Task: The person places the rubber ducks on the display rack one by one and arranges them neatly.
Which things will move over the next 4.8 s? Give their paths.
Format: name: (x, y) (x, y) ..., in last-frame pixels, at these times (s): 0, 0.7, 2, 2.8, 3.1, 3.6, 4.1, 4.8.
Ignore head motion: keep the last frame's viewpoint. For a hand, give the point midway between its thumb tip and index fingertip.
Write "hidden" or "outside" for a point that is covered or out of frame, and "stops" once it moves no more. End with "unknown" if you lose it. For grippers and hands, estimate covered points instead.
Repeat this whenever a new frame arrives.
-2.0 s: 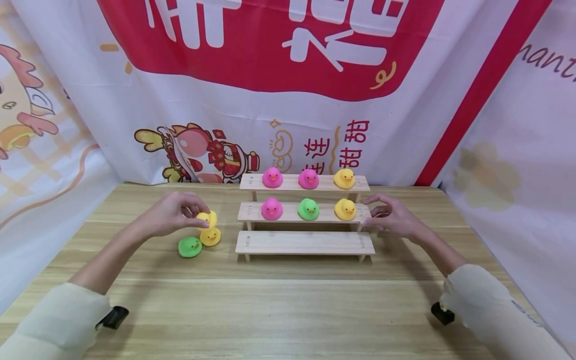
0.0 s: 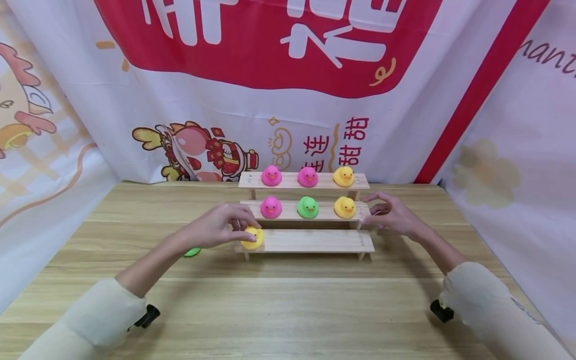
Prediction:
yellow rubber duck: (253, 238) (270, 239) (314, 242) (333, 239) (342, 240) (348, 239) stops
left hand: (255, 235) (269, 241) (311, 240) (331, 237) (342, 238) (350, 238) (351, 238) (341, 239)

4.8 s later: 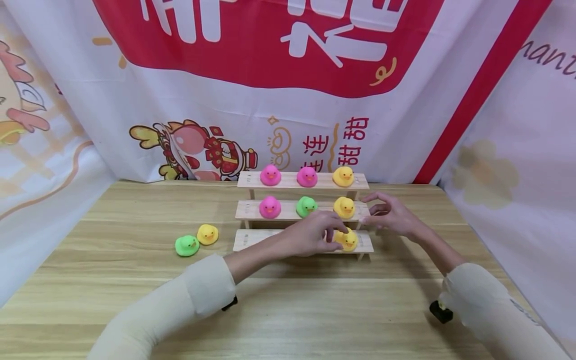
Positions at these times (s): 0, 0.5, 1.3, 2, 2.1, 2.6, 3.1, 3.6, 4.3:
green rubber duck: (187, 246) (187, 246) (187, 246) (187, 246) (187, 246) (187, 246) (185, 245) (184, 235) (204, 223)
left hand: (341, 240) (311, 251) (258, 237) (209, 225) (204, 227) (194, 238) (190, 241) (189, 233) (202, 223)

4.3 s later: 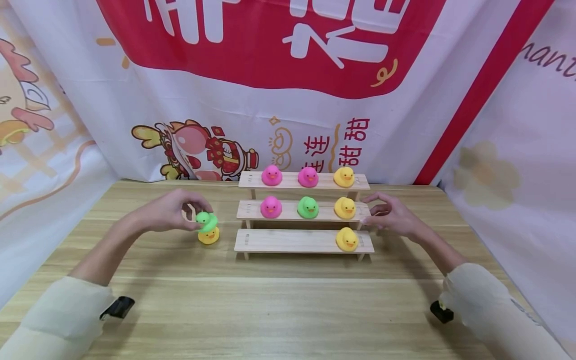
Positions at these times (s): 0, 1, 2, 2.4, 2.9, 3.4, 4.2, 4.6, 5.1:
green rubber duck: (206, 222) (241, 219) (285, 229) (301, 236) (309, 240) stops
left hand: (204, 222) (238, 219) (280, 229) (299, 235) (310, 240) (312, 241) (313, 241) (312, 241) (306, 240)

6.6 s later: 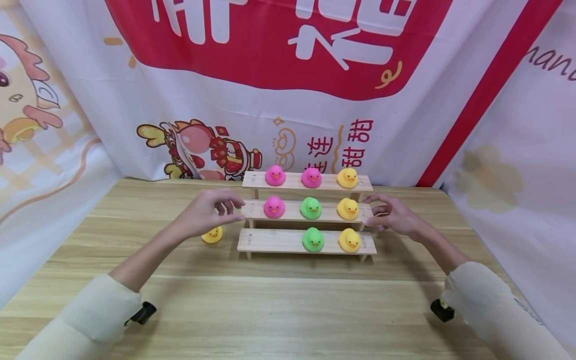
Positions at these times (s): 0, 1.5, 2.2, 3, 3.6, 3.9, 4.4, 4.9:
yellow rubber duck: (212, 234) (212, 234) (217, 226) (222, 214) (249, 229) (260, 234) (274, 239) (277, 240)
left hand: (240, 213) (215, 233) (217, 226) (222, 215) (247, 228) (259, 234) (273, 240) (276, 241)

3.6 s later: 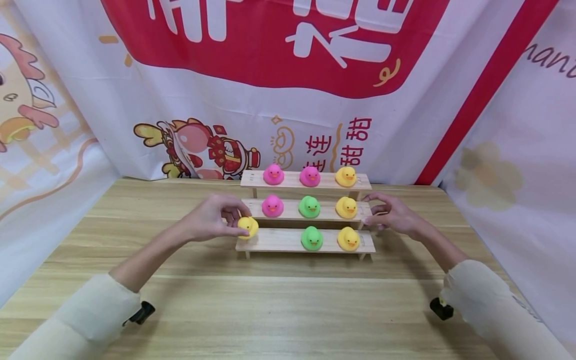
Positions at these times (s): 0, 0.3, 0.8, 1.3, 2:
yellow rubber duck: (248, 228) (259, 233) (272, 238) stops
left hand: (246, 227) (257, 234) (272, 239) stops

